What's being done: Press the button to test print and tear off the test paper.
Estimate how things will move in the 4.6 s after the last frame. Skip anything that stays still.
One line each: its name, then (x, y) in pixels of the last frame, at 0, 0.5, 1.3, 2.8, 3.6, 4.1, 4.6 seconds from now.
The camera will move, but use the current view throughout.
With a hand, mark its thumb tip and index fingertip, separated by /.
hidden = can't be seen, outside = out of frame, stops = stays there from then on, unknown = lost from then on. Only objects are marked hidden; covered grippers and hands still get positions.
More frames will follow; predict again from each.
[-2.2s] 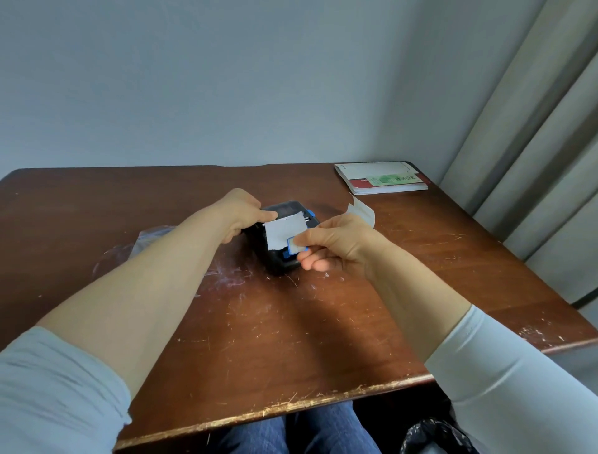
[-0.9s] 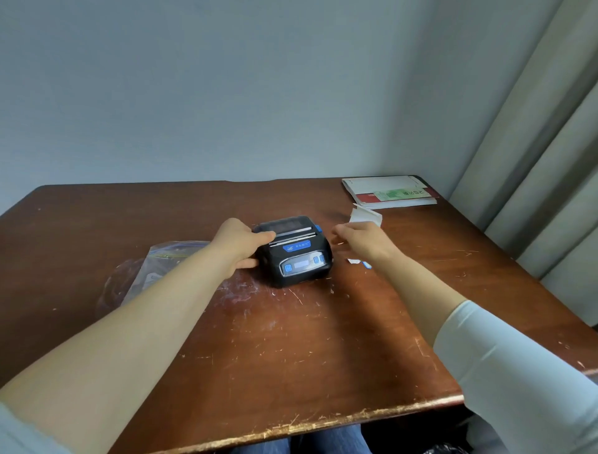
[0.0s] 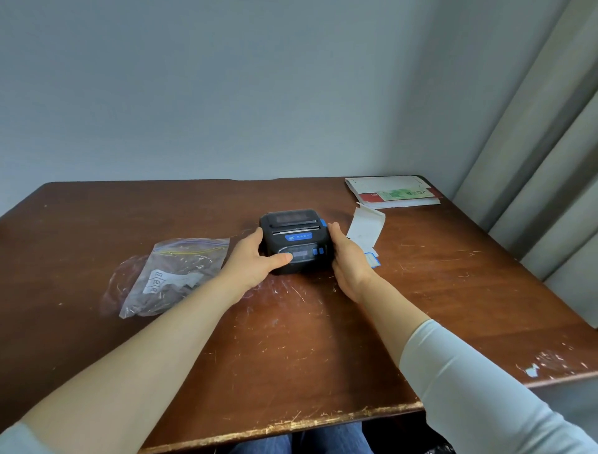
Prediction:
left hand: (292, 256)/(281, 230) (289, 256)/(282, 232) (289, 256)/(283, 234) (289, 256)/(284, 234) (289, 256)/(283, 234) (289, 255)/(283, 232) (288, 271)/(271, 231)

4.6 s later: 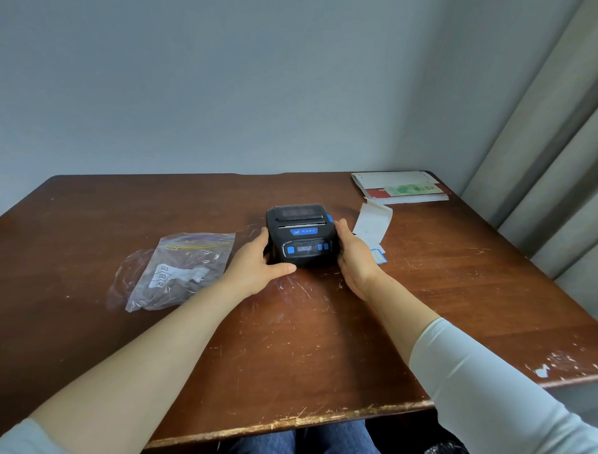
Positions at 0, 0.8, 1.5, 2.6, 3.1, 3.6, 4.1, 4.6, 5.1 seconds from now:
right hand: (337, 221)/(324, 226) (337, 220)/(323, 226) (337, 222)/(323, 226) (322, 245)/(319, 224) (333, 232)/(323, 219) (335, 227)/(321, 219) stops

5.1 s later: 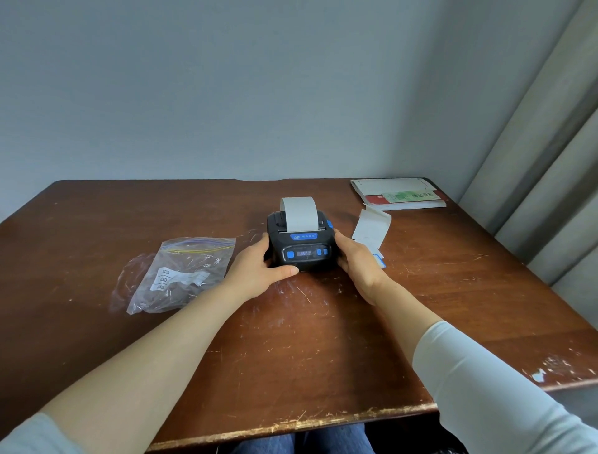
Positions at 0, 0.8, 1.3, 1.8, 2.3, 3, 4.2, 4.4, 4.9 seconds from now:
clear plastic zip bag: (180, 274) (180, 274) (180, 274) (180, 274) (180, 274) (181, 266) (179, 259) stops
left hand: (296, 268)/(282, 233) (296, 268)/(283, 235) (296, 268)/(282, 232) (296, 269)/(281, 233) (282, 266)/(267, 228) (227, 269)/(231, 233) (286, 208)/(292, 196) (282, 203)/(285, 193) (266, 207)/(272, 196)
right hand: (334, 231)/(323, 230) (333, 231)/(321, 230) (334, 230)/(322, 231) (333, 230)/(321, 230) (344, 223)/(338, 219) (333, 207)/(336, 194) (311, 191)/(294, 181) (319, 192)/(299, 186) (369, 198)/(346, 187)

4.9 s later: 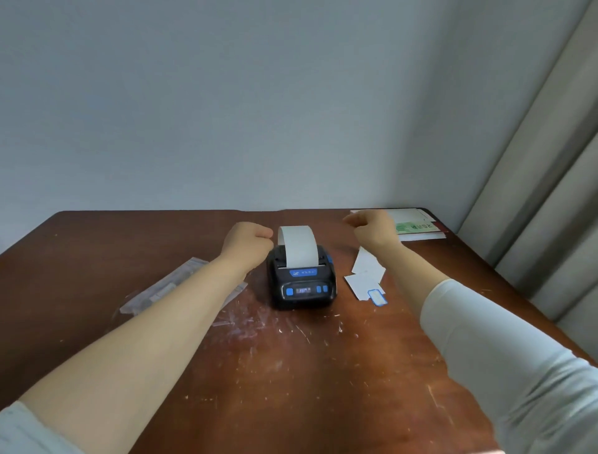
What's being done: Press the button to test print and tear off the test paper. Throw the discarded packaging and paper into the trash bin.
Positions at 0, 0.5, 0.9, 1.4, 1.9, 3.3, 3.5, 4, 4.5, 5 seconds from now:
clear plastic zip bag: (178, 288) (178, 288) (178, 288) (178, 288) (178, 288) (145, 310) (153, 312) (176, 318) (176, 321) (181, 311)
paper scrap with blue tab: (364, 287) (363, 288) (358, 258) (362, 255) (349, 229) (220, 264) (215, 269) (213, 267) (203, 281) (210, 285)
curled white paper strip: (369, 263) (369, 263) (369, 263) (370, 239) (366, 213) (212, 254) (207, 259) (211, 273) (186, 267) (180, 278)
left hand: (266, 243)/(272, 231) (288, 263)/(318, 266) (303, 256)/(331, 257) (311, 242)/(340, 241) (250, 241)/(273, 232) (173, 310)/(179, 312) (174, 310)/(181, 315) (187, 301)/(192, 310) (192, 301)/(189, 304) (175, 290)/(183, 283)
right hand: (369, 234)/(346, 221) (361, 297)/(381, 295) (363, 269)/(371, 259) (366, 251)/(370, 247) (361, 229)/(369, 216) (235, 271)/(233, 258) (225, 280)/(224, 267) (214, 292)/(213, 283) (203, 290)/(197, 282) (211, 296)/(205, 282)

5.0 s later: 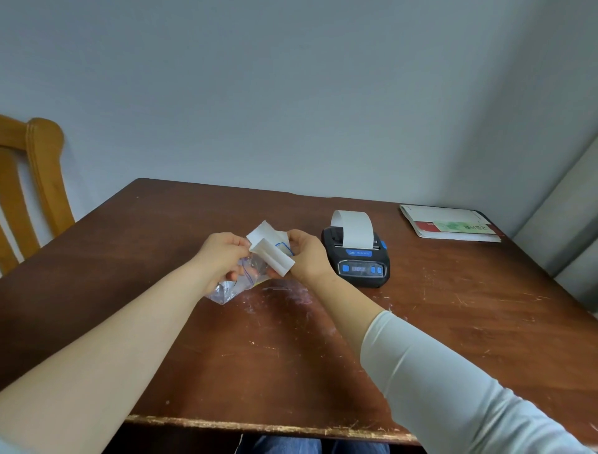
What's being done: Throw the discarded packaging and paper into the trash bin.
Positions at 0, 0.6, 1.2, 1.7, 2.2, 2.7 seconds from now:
clear plastic zip bag: (239, 276) (248, 261) (282, 213) (412, 206) outside outside
left hand: (244, 252)/(251, 248) (260, 240)/(263, 245) (303, 231)/(302, 238) (410, 233)/(404, 209) outside outside
right hand: (275, 262)/(271, 249) (284, 253)/(277, 249) (306, 239)/(309, 243) (428, 225)/(425, 227) outside outside

